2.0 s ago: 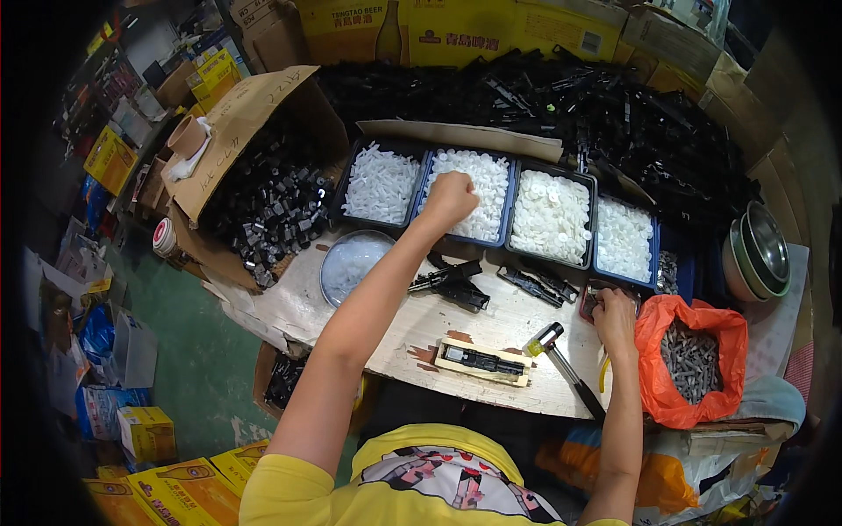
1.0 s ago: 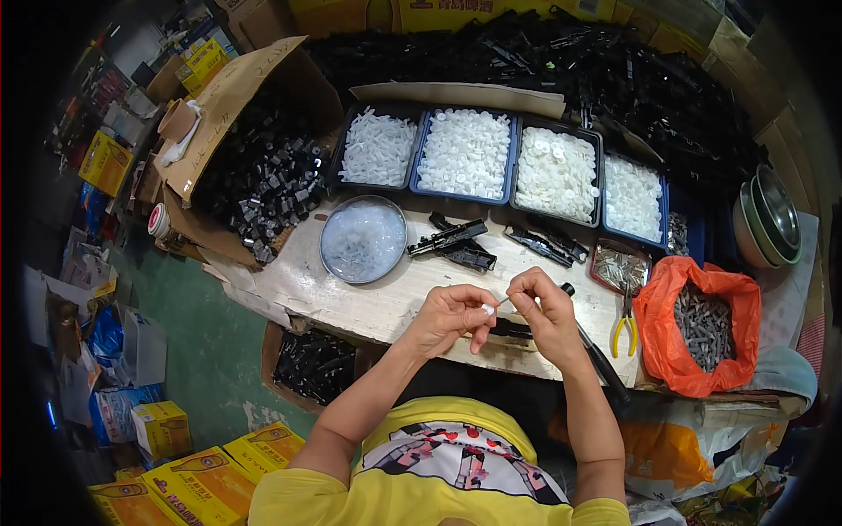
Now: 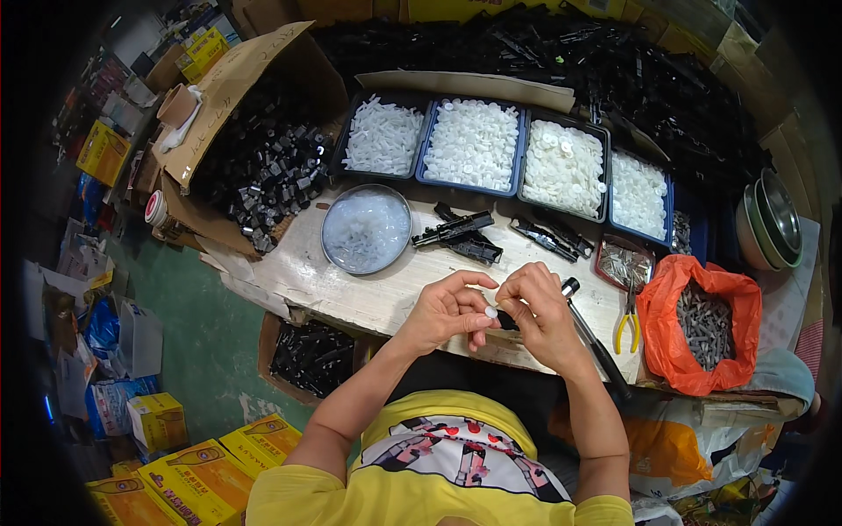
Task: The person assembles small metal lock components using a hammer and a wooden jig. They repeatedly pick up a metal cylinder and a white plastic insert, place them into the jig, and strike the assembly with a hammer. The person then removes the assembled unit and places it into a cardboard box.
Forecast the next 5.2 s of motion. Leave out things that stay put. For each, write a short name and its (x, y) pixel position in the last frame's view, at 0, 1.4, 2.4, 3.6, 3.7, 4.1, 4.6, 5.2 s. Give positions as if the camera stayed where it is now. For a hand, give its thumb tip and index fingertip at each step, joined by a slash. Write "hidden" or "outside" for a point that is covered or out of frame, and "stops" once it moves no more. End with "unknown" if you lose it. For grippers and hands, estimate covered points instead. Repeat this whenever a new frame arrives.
flat white plastic gear: hidden hidden hidden (550, 273) (547, 275) (535, 294) (522, 308) (500, 309)
left hand: (487, 322)/(493, 285) (478, 317)/(482, 302) (545, 175)/(542, 175) (539, 282)/(546, 277) (537, 286)/(544, 280) (527, 306)/(532, 301) (510, 312)/(516, 304) (491, 316)/(497, 302)
right hand: (504, 303)/(509, 302) (495, 318)/(492, 310) (612, 262)/(612, 260) (559, 268)/(557, 267) (557, 269)/(555, 268) (547, 284)/(544, 288) (530, 298)/(526, 301) (507, 320)/(510, 314)

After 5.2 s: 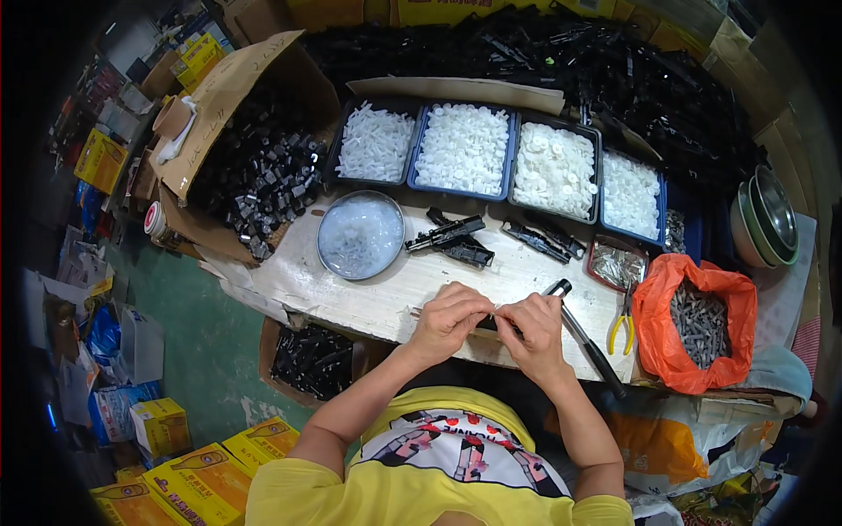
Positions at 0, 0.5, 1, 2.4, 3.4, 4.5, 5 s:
small white plastic gear: hidden hidden hidden (616, 191) (506, 280) (500, 315) hidden
left hand: (483, 319)/(488, 305) (478, 335)/(482, 311) (478, 330)/(482, 314) (613, 194)/(616, 192) (503, 285)/(507, 279) (488, 318)/(493, 309) (480, 323)/(482, 315)
right hand: (499, 322)/(501, 316) (493, 333)/(491, 325) (501, 330)/(498, 322) (592, 261)/(593, 248) (621, 269)/(626, 267) (507, 307)/(506, 306) (507, 327)/(509, 324)

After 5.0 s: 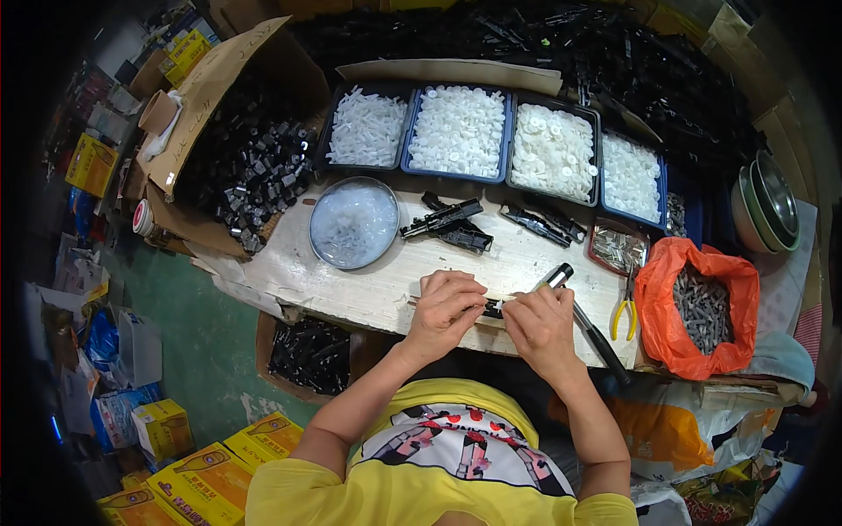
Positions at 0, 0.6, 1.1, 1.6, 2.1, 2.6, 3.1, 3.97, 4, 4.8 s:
grey rack piece: hidden hidden hidden hidden hidden hidden hidden (495, 300) (496, 303) (520, 314)
long white plastic insert: hidden hidden hidden hidden (358, 115) (325, 235) (342, 231) (477, 298) (480, 301) hidden
left hand: (481, 311)/(482, 302) (485, 314)/(485, 304) (488, 313)/(487, 302) (398, 129)/(403, 121) (355, 109)/(361, 103) (328, 237)/(326, 227) (336, 236)/(339, 229) (472, 302)/(474, 294) (474, 305)/(477, 297) (489, 315)/(492, 295)
right hand: (508, 315)/(510, 311) (524, 308)/(524, 303) (682, 319)/(691, 308) (678, 317)/(687, 314) (680, 310)/(685, 307) (678, 289)/(679, 278) (641, 288)/(642, 271) (510, 307)/(499, 297) (511, 308)/(499, 301) (536, 316)/(537, 320)

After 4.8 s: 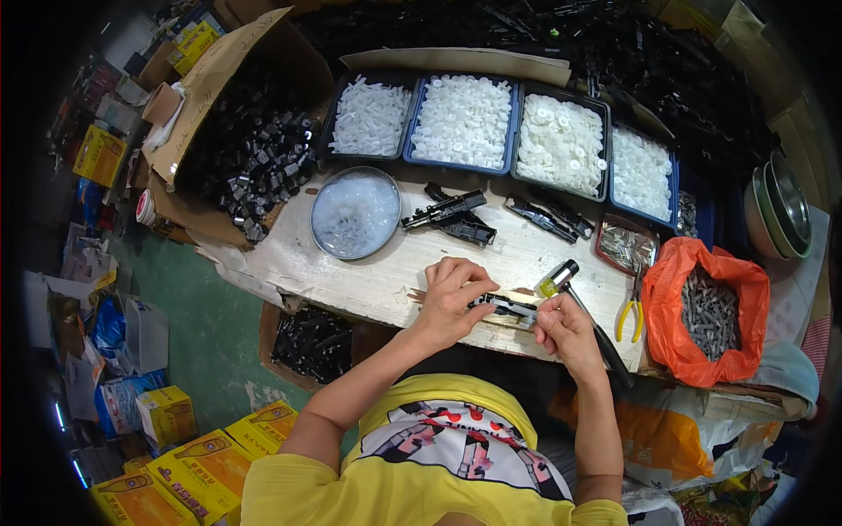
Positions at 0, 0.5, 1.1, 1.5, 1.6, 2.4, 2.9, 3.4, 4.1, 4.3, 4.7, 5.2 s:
yellow-faced hammer with black handle: (591, 322) (591, 322) (591, 322) (591, 322) (591, 322) (591, 322) (591, 322) (582, 309) (579, 319) (564, 341) (565, 341) (553, 335)
black plastic cover half: (446, 209) (446, 209) (442, 212) (490, 209) (488, 209) (531, 279) (507, 308) (505, 305) (503, 304) (501, 301) (501, 301) (491, 300)
left hand: (490, 311)/(494, 290) (487, 315)/(492, 308) (487, 314)/(489, 309) unknown
right hand: (539, 313)/(540, 317) (534, 312)/(542, 313) (464, 220)/(461, 205) (500, 214)/(502, 195) (506, 223)/(508, 204) (513, 303)/(522, 271) (570, 297)/(575, 289) (568, 304)/(575, 293) (569, 315)/(574, 302) (552, 336)/(557, 321) (546, 334)/(553, 332) (519, 316)/(530, 318)

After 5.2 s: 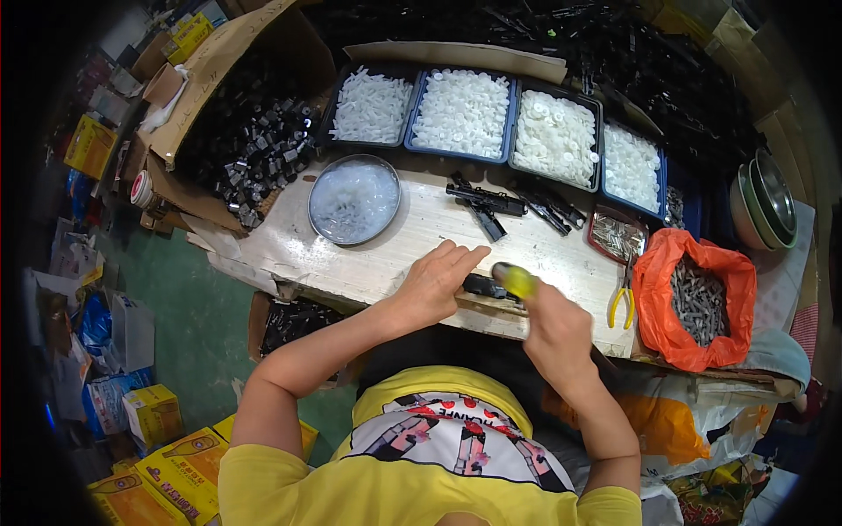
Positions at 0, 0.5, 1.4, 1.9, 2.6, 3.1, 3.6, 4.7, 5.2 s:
yellow-faced hammer with black handle: (553, 316) (533, 297) (593, 310) (586, 304) stops
yellow-handled pliers: (622, 297) (622, 297) (622, 297) (618, 291) (500, 316) (471, 334) (634, 292) (629, 299) (629, 299)
black plastic housing half: (484, 291) (484, 291) (484, 291) (457, 292) (447, 299) (413, 322) hidden hidden hidden
black plastic cover half: (484, 285) (484, 285) (484, 285) (453, 292) (449, 299) (419, 321) hidden hidden hidden
black plastic housing half: (488, 200) (488, 200) (488, 200) (488, 200) (488, 200) (488, 200) (488, 200) (527, 285) (466, 285)
left hand: (456, 285)/(486, 251) (440, 301)/(431, 252) (479, 299)/(494, 273) (467, 266)/(476, 245) (466, 299)/(465, 280) (419, 324)/(430, 331) (272, 241)/(264, 230) (291, 252)/(283, 240) (297, 258)/(293, 245)
right hand: (518, 299)/(529, 300) (486, 261)/(498, 266) (578, 289)/(585, 274) (603, 297)/(613, 299) (491, 333)/(504, 320) (470, 351)/(481, 332) (625, 291)/(634, 295) (529, 299)/(524, 291) (466, 266)/(457, 259)

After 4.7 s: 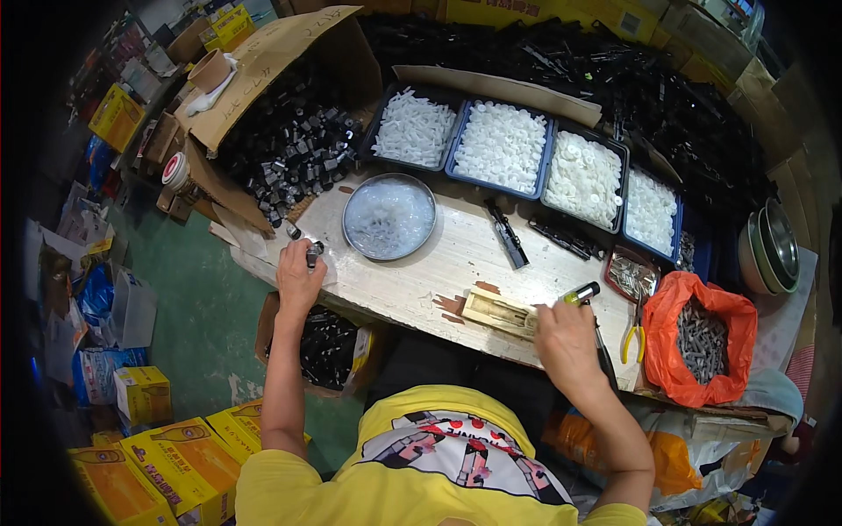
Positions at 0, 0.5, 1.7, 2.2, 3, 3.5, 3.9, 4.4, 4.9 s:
black plastic housing half: (549, 316) (492, 311) (520, 316) stops
small metal cylinder: (314, 252) (318, 262) (485, 306) (483, 306) (483, 306) hidden hidden hidden hidden
small white plastic gear: hidden hidden hidden hidden (519, 226) (526, 287) (517, 292) (515, 288) (507, 296)
thin metal pin: hidden hidden hidden hidden hidden (537, 286) (525, 288) (520, 284) (510, 292)
left hand: (317, 258)/(311, 245) (322, 265)/(320, 252) (479, 306)/(477, 295) (510, 173)/(500, 165) (515, 229)/(517, 226) (519, 284)/(525, 278) (514, 296)/(516, 283) (512, 299)/(517, 277) (503, 300)/(511, 286)
right hand: (546, 329)/(542, 321) (490, 293)/(483, 285) (551, 312)/(551, 302) (623, 281)/(625, 273) (582, 280)/(583, 276) (545, 290)/(546, 282) (538, 296)/(531, 286) (532, 301)/(521, 292) (512, 298)/(517, 293)

